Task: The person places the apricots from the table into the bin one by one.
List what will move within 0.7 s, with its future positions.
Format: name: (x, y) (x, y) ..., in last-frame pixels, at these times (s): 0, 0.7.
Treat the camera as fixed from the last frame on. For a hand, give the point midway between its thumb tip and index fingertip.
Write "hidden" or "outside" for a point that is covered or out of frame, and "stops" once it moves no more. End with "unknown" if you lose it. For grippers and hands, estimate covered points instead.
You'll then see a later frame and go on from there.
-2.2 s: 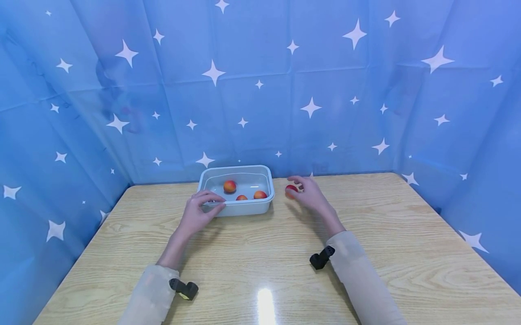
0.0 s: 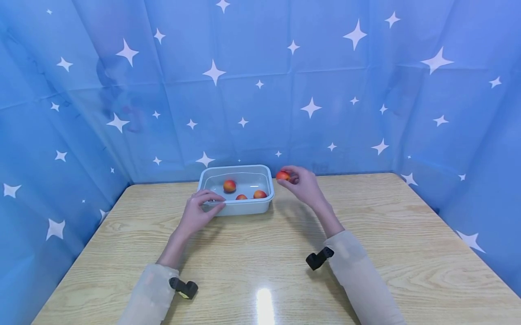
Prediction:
red-orange apricot: (283, 177) (266, 180)
right hand: (285, 176) (270, 181)

